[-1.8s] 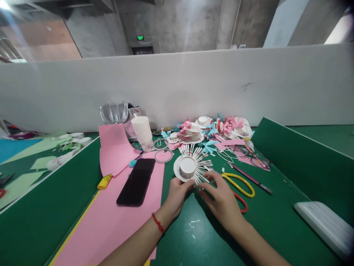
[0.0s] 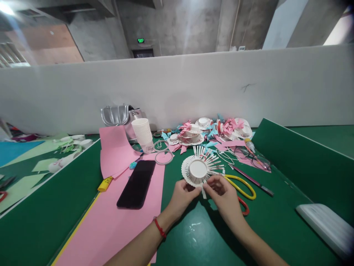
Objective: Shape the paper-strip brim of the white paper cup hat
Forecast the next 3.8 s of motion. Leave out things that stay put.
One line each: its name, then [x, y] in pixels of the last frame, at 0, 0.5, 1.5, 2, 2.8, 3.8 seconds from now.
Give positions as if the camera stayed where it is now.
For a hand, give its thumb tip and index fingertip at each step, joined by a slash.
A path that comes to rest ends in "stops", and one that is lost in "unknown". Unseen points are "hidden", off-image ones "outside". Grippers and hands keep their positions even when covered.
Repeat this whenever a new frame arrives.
white paper cup hat with strip brim: [197, 170] [193, 169] [189, 169] [189, 169] [195, 172] [197, 170]
left hand: [205, 188]/[204, 182] [202, 183]/[200, 178] [199, 183]/[198, 181] [198, 182]/[197, 182] [203, 188]/[201, 182] [197, 182]/[198, 187]
right hand: [203, 183]/[208, 184] [205, 184]/[204, 182] [203, 194]/[199, 190] [206, 190]/[199, 190] [203, 187]/[203, 191] [204, 184]/[205, 181]

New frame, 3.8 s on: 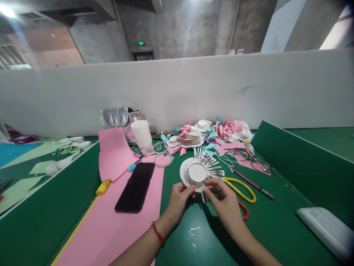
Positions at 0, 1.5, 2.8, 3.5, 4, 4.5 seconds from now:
left hand: [197, 186]/[198, 191] [202, 190]/[201, 183] [202, 190]/[202, 186] [200, 189]/[198, 182] [203, 191]/[201, 185] [202, 191]/[201, 185]
right hand: [204, 188]/[205, 185] [201, 191]/[203, 185] [202, 189]/[206, 178] [205, 186]/[212, 177] [202, 189]/[209, 177] [202, 189]/[209, 177]

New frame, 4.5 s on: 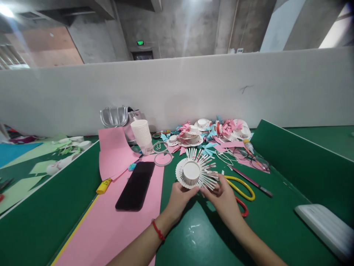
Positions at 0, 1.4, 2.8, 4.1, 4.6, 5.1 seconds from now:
left hand: [202, 188]/[201, 183] [195, 183]/[194, 181] [198, 188]/[200, 186] [201, 188]/[201, 187] [201, 188]/[200, 188] [200, 188]/[200, 184]
right hand: [201, 187]/[209, 175] [205, 189]/[200, 193] [204, 187]/[205, 191] [204, 185]/[208, 186] [200, 189]/[207, 176] [201, 188]/[206, 176]

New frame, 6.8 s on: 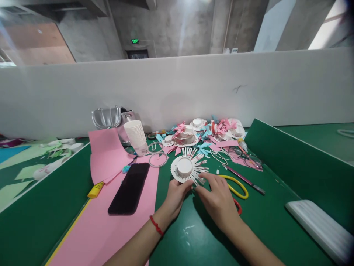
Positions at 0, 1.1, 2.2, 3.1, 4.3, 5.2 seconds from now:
white paper cup hat with strip brim: [186, 168] [187, 168] [196, 172] [196, 170] stops
left hand: [196, 180]/[195, 175] [196, 181]/[196, 180] [200, 188]/[200, 188] [201, 187]/[200, 181] [194, 180]/[196, 188] [201, 187]/[201, 185]
right hand: [201, 187]/[196, 189] [200, 188]/[198, 191] [203, 187]/[204, 189] [200, 186]/[204, 187] [200, 187]/[211, 179] [201, 184]/[208, 179]

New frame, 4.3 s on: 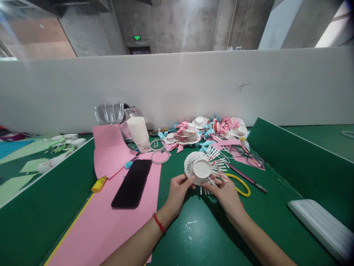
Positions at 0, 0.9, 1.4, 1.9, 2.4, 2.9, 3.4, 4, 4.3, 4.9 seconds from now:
white paper cup hat with strip brim: [201, 168] [200, 167] [197, 166] [197, 166] [194, 167] [190, 166] [189, 165] [194, 168] [198, 170] [198, 168]
left hand: [196, 177]/[197, 184] [203, 184]/[203, 183] [199, 182]/[199, 179] [200, 183]/[201, 179] [199, 182]/[199, 180] [197, 178]/[197, 174] [197, 178]/[197, 178] [198, 183]/[199, 181] [198, 183]/[200, 182] [203, 187]/[202, 185]
right hand: [202, 183]/[212, 176] [203, 181]/[210, 176] [200, 182]/[210, 185] [198, 185]/[204, 186] [199, 187]/[203, 187] [204, 189]/[197, 186] [205, 186]/[199, 186] [204, 184]/[201, 185] [204, 183]/[204, 186] [204, 183]/[207, 186]

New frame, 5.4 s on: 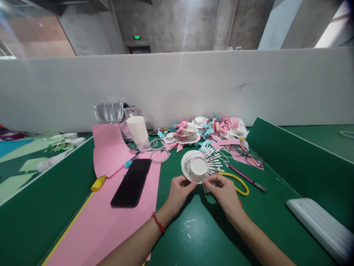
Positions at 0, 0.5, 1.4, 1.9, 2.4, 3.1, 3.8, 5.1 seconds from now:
white paper cup hat with strip brim: [198, 166] [198, 167] [196, 167] [193, 167] [192, 166] [190, 166] stops
left hand: [199, 182]/[197, 186] [201, 184]/[200, 184] [201, 184]/[201, 182] [201, 182]/[199, 180] [200, 181]/[198, 177] [198, 180]/[197, 179] [195, 179]/[194, 178] [196, 178]/[194, 181]
right hand: [203, 180]/[206, 184] [202, 181]/[206, 185] [202, 179]/[204, 179] [200, 181]/[204, 176] [203, 178]/[203, 177] [198, 186]/[200, 183] [200, 188]/[197, 175] [201, 185]/[197, 187]

